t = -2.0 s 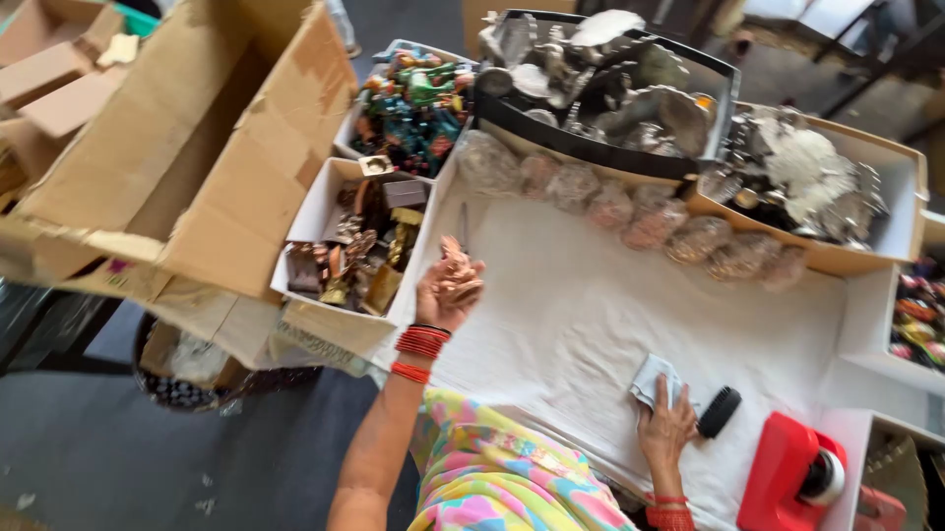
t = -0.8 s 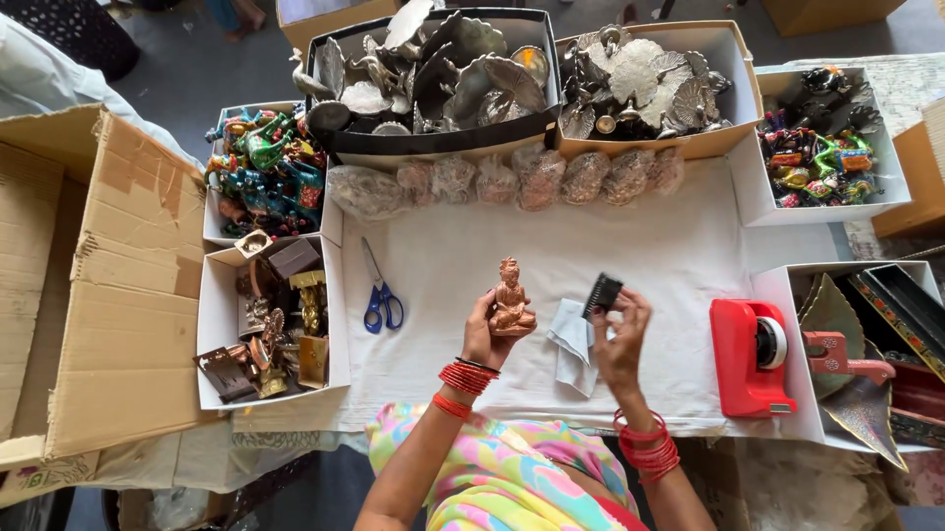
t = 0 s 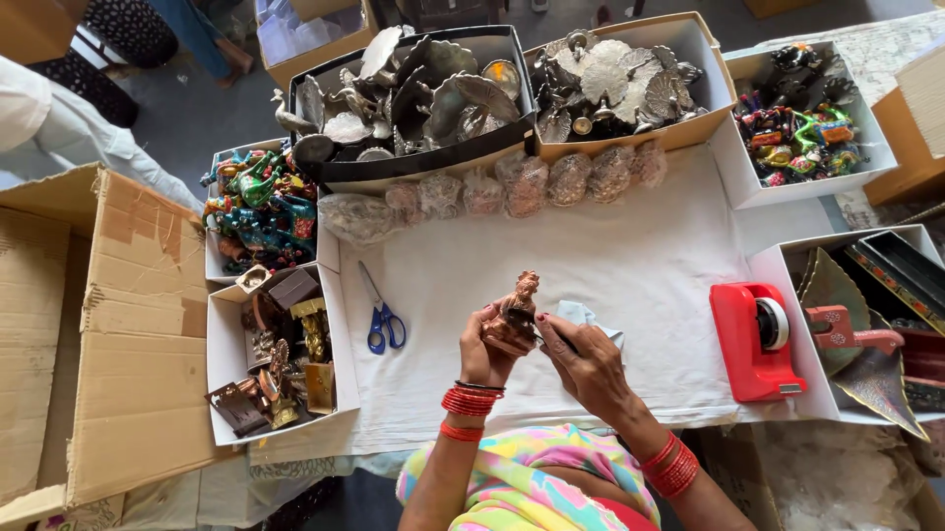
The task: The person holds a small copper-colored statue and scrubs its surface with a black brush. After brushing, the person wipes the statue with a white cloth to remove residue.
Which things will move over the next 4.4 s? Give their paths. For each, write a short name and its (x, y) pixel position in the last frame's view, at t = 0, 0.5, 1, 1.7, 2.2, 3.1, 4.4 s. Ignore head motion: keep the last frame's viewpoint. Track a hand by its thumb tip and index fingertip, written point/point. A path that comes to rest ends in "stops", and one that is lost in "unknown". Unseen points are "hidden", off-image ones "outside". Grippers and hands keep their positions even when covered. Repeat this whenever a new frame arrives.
small copper-colored statue: (515, 310) (510, 313) (517, 319) (510, 323) (500, 327) (509, 338) (512, 347)
black scrubbing brush: (527, 323) (524, 328) (517, 328) (504, 338) (501, 341) (507, 323) (513, 302)
left hand: (486, 306)/(517, 294) (454, 302)/(501, 304) (466, 306)/(504, 315) (455, 312)/(497, 319) (448, 314)/(491, 319) (475, 318)/(506, 324) (486, 323)/(517, 326)
right hand: (544, 347)/(539, 317) (537, 350)/(532, 323) (532, 347)/(524, 318) (520, 355)/(509, 330) (519, 362)/(509, 336) (523, 342)/(515, 317) (520, 319)/(520, 290)

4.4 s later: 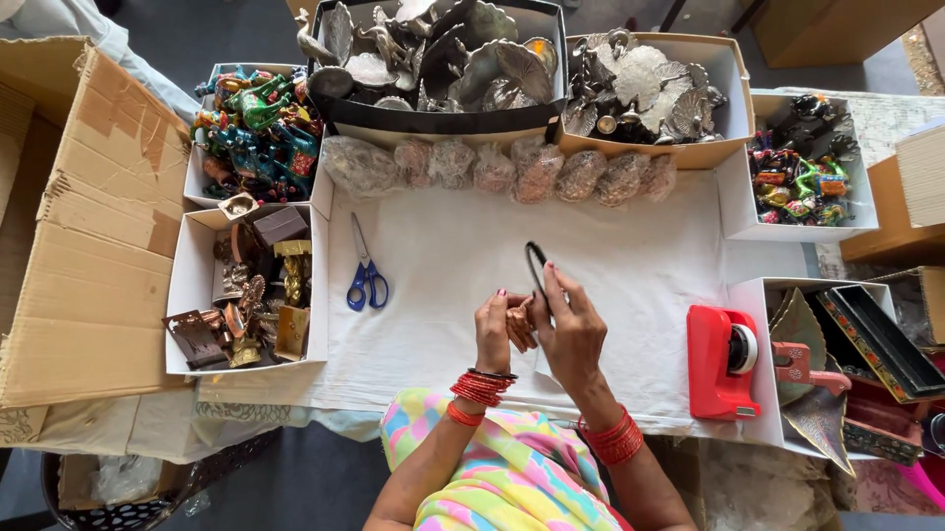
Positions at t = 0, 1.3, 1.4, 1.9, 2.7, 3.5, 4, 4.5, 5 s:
small copper-colored statue: (518, 322) (506, 288) (514, 286) (509, 289) (507, 293) (504, 295) (505, 294) (501, 298) (497, 302)
black scrubbing brush: (539, 276) (528, 287) (546, 264) (541, 271) (539, 269) (536, 267) (537, 274) (523, 295) (523, 301)
left hand: (497, 292)/(527, 301) (485, 288)/(497, 277) (499, 293)/(508, 280) (503, 300)/(503, 280) (503, 304)/(505, 289) (496, 301)/(491, 297) (496, 301)/(493, 296) (488, 299)/(484, 291) (464, 290)/(492, 275)
right hand: (539, 294)/(548, 265) (528, 303)/(541, 271) (544, 278)/(558, 249) (541, 285)/(553, 254) (538, 281)/(549, 252) (537, 278)/(549, 250) (536, 287)/(549, 257) (522, 312)/(532, 280) (519, 320)/(533, 288)

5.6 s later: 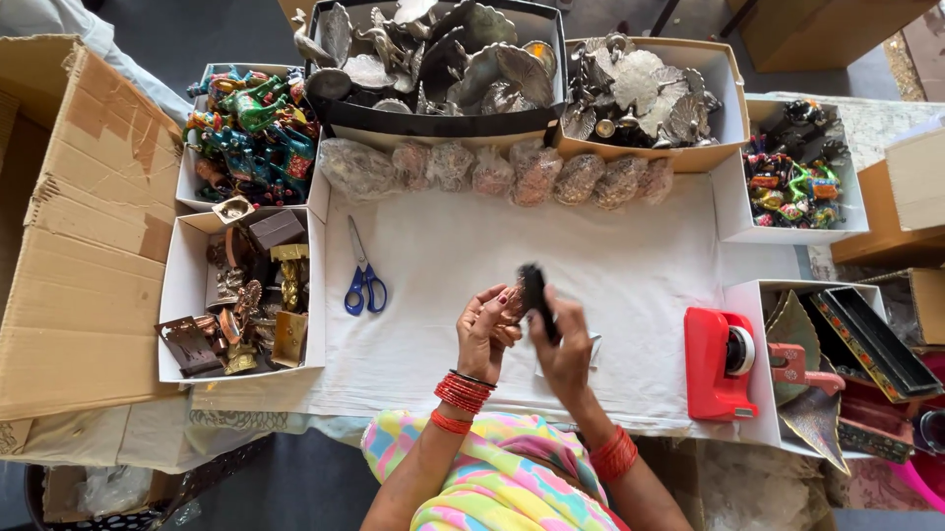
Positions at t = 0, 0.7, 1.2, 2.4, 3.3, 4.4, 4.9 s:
black scrubbing brush: (536, 299) (543, 285) (549, 285) (544, 294) (541, 288) (542, 292) (533, 296)
left hand: (497, 300)/(503, 289) (498, 305)/(508, 291) (500, 303)/(506, 289) (485, 294)/(497, 289) (482, 301)/(493, 291) stops
right hand: (534, 314)/(550, 288) (541, 296)/(559, 277) (544, 297)/(558, 279) (550, 309)/(552, 288) (543, 300)/(552, 281) (548, 305)/(552, 283) (535, 314)/(547, 298)

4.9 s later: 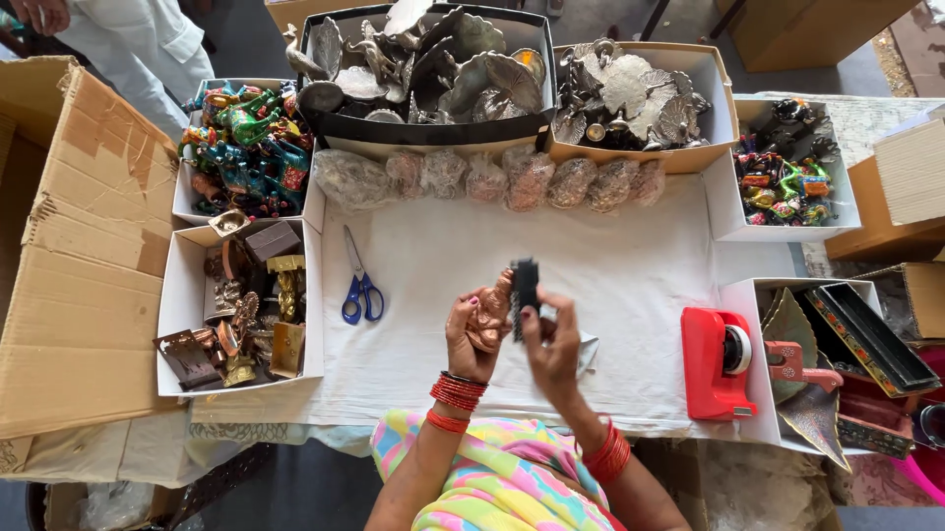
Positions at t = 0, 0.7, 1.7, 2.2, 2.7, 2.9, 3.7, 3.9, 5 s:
small copper-colored statue: (490, 311) (496, 304) (495, 301) (503, 312) (512, 309) (496, 309) (515, 311) (494, 312) (495, 309)
black scrubbing brush: (526, 296) (518, 299) (503, 312) (498, 326) (497, 327) (522, 333) (502, 331) (525, 338) (518, 334)
left hand: (470, 300)/(478, 289) (478, 301)/(478, 289) (477, 297)/(494, 296) (495, 305)/(506, 294) (500, 306)/(514, 297) (488, 301)/(499, 290) (503, 307)/(516, 299) (485, 304)/(497, 295) (468, 291)/(507, 298)
right hand: (527, 314)/(539, 298) (521, 315)/(533, 300) (510, 337)/(512, 318) (518, 344)/(508, 334) (515, 348)/(503, 335) (531, 352)/(529, 339) (521, 350)/(509, 339) (536, 358)/(531, 346) (519, 350)/(518, 338)

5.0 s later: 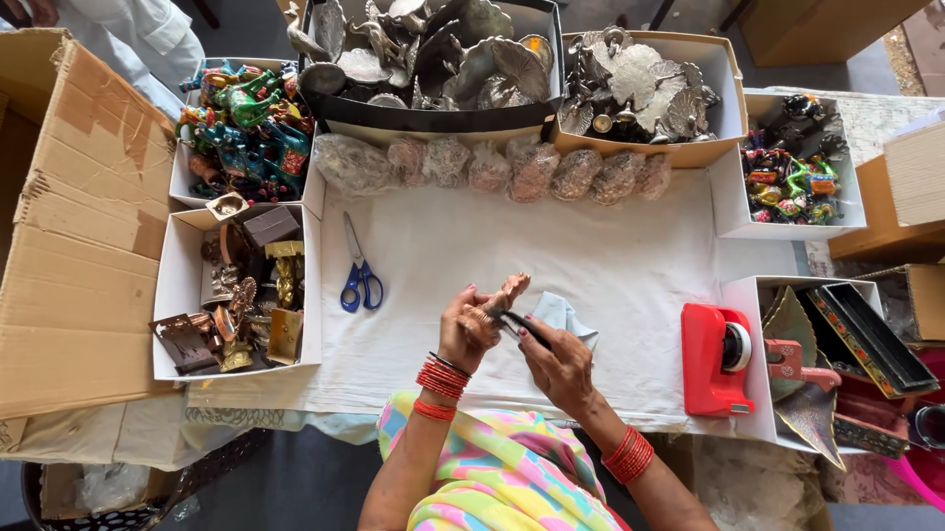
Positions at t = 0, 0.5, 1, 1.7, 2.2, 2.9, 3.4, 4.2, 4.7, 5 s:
black scrubbing brush: (521, 327) (509, 324) (505, 326) (527, 280) (518, 279) (508, 307) (513, 310) (527, 280) (531, 287) (511, 320)
left hand: (470, 283)/(510, 292) (444, 278)/(493, 295) (443, 280)/(493, 300) (482, 292)/(500, 285) (483, 294)/(500, 288) (472, 289)/(490, 288) (476, 290)/(497, 289) (488, 292)/(507, 293) (484, 293)/(501, 288) (476, 288)/(498, 283)
right hand: (521, 344)/(521, 332) (515, 345)/(511, 334) (512, 348)/(506, 337) (523, 298)/(531, 280) (517, 298)/(523, 280) (513, 332)/(514, 318) (514, 334)/(516, 321) (526, 299)/(530, 281) (527, 305)/(536, 288) (508, 341)/(515, 320)

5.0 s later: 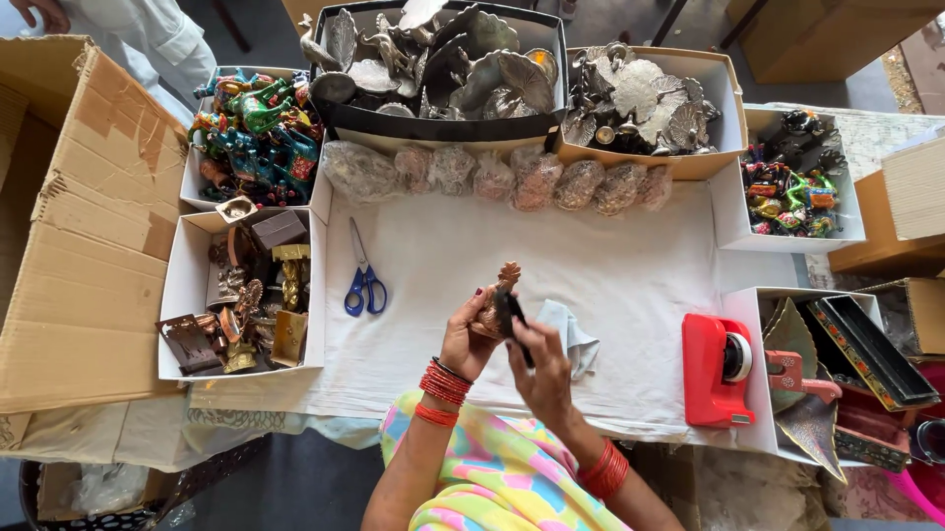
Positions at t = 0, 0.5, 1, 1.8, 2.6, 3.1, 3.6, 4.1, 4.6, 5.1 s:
small copper-colored statue: (493, 304) (492, 305) (492, 308) (516, 308) (493, 310) (507, 313) (516, 312) (512, 314) (493, 307) (500, 305)
black scrubbing brush: (512, 322) (508, 333) (512, 338) (501, 325) (520, 340) (513, 323) (510, 326) (506, 334) (508, 342) (519, 340)
left hand: (478, 290)/(500, 286) (474, 292)/(498, 287) (470, 288)/(490, 294) (490, 292)/(509, 301) (469, 290)/(494, 293) (484, 294)/(517, 298) (459, 288)/(513, 302) (443, 296)/(501, 308) (468, 286)/(496, 292) (471, 284)/(498, 285)
right hand: (509, 342)/(516, 322) (517, 356)/(516, 337) (517, 363)/(515, 348) (503, 346)/(499, 328) (527, 360)/(526, 347) (521, 348)/(515, 330) (515, 348)/(508, 328) (509, 357)/(500, 333) (514, 366)/(509, 348) (528, 359)/(527, 345)

